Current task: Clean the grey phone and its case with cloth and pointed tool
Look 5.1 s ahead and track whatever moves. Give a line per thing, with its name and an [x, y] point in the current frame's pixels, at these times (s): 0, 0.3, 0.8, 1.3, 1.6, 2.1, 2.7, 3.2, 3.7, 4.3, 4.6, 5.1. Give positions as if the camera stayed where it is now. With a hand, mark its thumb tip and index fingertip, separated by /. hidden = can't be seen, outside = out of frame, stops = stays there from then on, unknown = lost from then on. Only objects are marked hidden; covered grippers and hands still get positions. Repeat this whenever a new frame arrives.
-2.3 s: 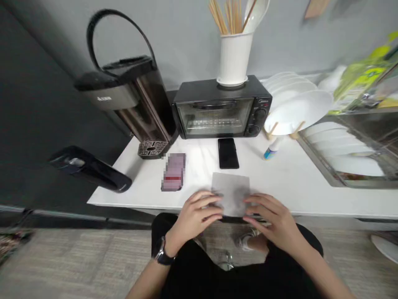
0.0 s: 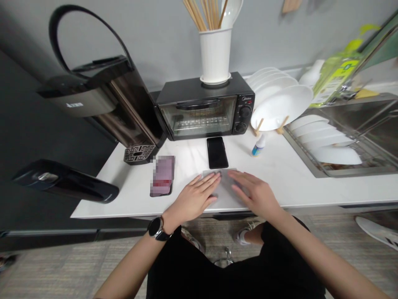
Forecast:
grey cleaning cloth: [224, 189] [224, 189] [224, 189] [224, 189] [224, 189] [224, 189] [224, 189] [224, 189] [224, 189] [225, 191] [223, 173] [220, 195]
small white spray bottle with blue label: [259, 145] [260, 145] [236, 226] [260, 199] [240, 189] [230, 184] [233, 190] [249, 195] [265, 150] stops
left hand: [216, 200]/[222, 180] [218, 199]/[222, 178] [241, 230]/[231, 224] [202, 188]/[193, 201] [198, 187]/[189, 200] [199, 188]/[190, 201] [202, 189]/[195, 202] [242, 206]/[231, 199] [214, 207]/[215, 191] [214, 186]/[214, 187] [213, 161]/[212, 160] [219, 219]/[221, 203]
right hand: [236, 188]/[229, 177] [256, 143]/[262, 136] [235, 230]/[230, 223] [251, 194]/[243, 177] [234, 190]/[225, 181] [230, 188]/[225, 184] [233, 192]/[224, 186] [243, 196]/[235, 184] [260, 158]/[297, 133] [242, 184]/[234, 182] [246, 164]/[236, 160] [238, 212]/[226, 200]

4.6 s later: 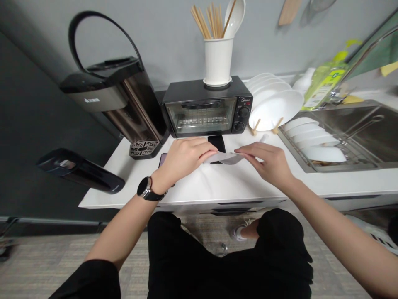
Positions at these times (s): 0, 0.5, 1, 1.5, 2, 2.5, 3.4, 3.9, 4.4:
grey cleaning cloth: [225, 158] [221, 180] [221, 181] [225, 180] stops
smartphone with black screen: [217, 145] [217, 145] [217, 145] [217, 145] [217, 149] [219, 156] [225, 175] stops
left hand: [215, 152]/[214, 153] [219, 206]/[220, 193] [217, 197]/[220, 173] [219, 195]/[220, 171] [222, 158]/[212, 147] unknown
right hand: [244, 155]/[235, 152] [236, 200]/[225, 189] [228, 191]/[221, 173] [226, 190]/[219, 170] [226, 171]/[223, 153] [235, 164]/[230, 157] [240, 160]/[238, 170] [245, 161]/[237, 171] [247, 170]/[236, 172]

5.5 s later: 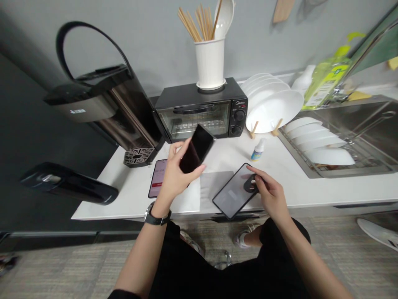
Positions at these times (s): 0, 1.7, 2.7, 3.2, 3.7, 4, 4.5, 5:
grey cleaning cloth: [213, 188] [265, 186] [211, 180] [218, 187] [237, 181] [232, 174] [208, 186] [224, 186]
smartphone with black screen: [197, 149] [217, 155] stops
translucent grey phone case with black rim: [236, 191] [213, 192] [224, 185] [226, 186] [222, 187] [220, 186] [224, 188] [225, 190]
left hand: [205, 167]/[195, 141] [207, 208]/[204, 193] [214, 203]/[207, 171] [213, 204]/[207, 171] [214, 203]/[211, 172] [214, 203]/[211, 172] [208, 200]/[208, 172] [213, 204]/[209, 173]
right hand: [254, 177]/[247, 168] [281, 178]/[277, 188] [208, 203]/[206, 189] [217, 213]/[212, 199] [234, 203]/[236, 184] [221, 192]/[229, 177] [200, 209]/[200, 194] [223, 211]/[222, 199]

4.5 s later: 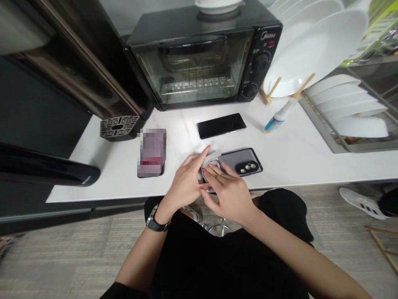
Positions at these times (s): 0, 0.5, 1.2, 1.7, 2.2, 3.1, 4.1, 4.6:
grey cleaning cloth: [212, 164] [232, 163] [237, 148] [210, 159] [225, 167] [243, 153] [211, 170] [249, 160]
left hand: [211, 180]/[212, 146] [218, 183]/[213, 147] [215, 183]/[214, 147] [201, 182]/[210, 149] [219, 184]/[213, 150] [216, 185]/[214, 152] stops
right hand: [202, 190]/[202, 173] [231, 192]/[230, 179] [229, 172]/[234, 153] [203, 186]/[200, 174] [225, 192]/[220, 181] [237, 176]/[241, 155] [216, 194]/[211, 185] [249, 188]/[249, 168]

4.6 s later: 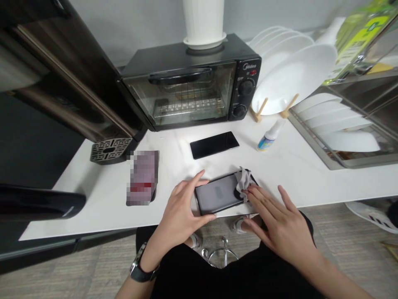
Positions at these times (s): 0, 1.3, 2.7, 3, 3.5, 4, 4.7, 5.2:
grey cleaning cloth: [244, 182] [218, 196] [203, 198] [244, 187] [236, 172] [200, 185] [242, 186] [240, 173]
left hand: [212, 214]/[205, 171] [214, 217]/[205, 173] [211, 215]/[205, 171] [210, 213]/[203, 170] [211, 213]/[206, 169] [199, 209]/[201, 170] [212, 214]/[204, 171] [212, 214]/[207, 171]
right hand: [246, 215]/[245, 192] [220, 229]/[217, 210] [212, 224]/[208, 215] [252, 209]/[244, 199] [222, 202]/[233, 178] [191, 215]/[193, 196] [252, 209]/[244, 199] [235, 202]/[237, 180]

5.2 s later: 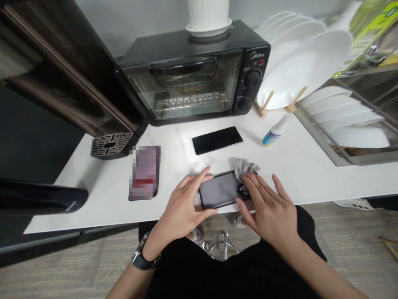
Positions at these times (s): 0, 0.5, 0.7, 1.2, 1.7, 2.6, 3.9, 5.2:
grey cleaning cloth: [245, 169] [202, 181] [205, 192] [249, 179] [217, 170] [250, 180] [241, 184] [230, 190]
left hand: [216, 210]/[211, 166] [199, 206]/[204, 167] [211, 208]/[206, 167] [215, 208]/[212, 168] [211, 205]/[210, 168] [216, 210]/[212, 170] stops
right hand: [239, 198]/[241, 176] [202, 217]/[196, 197] [217, 219]/[207, 208] [255, 208]/[252, 188] [209, 200]/[214, 179] [252, 210]/[250, 189] [247, 210]/[241, 197] [237, 216]/[232, 202]

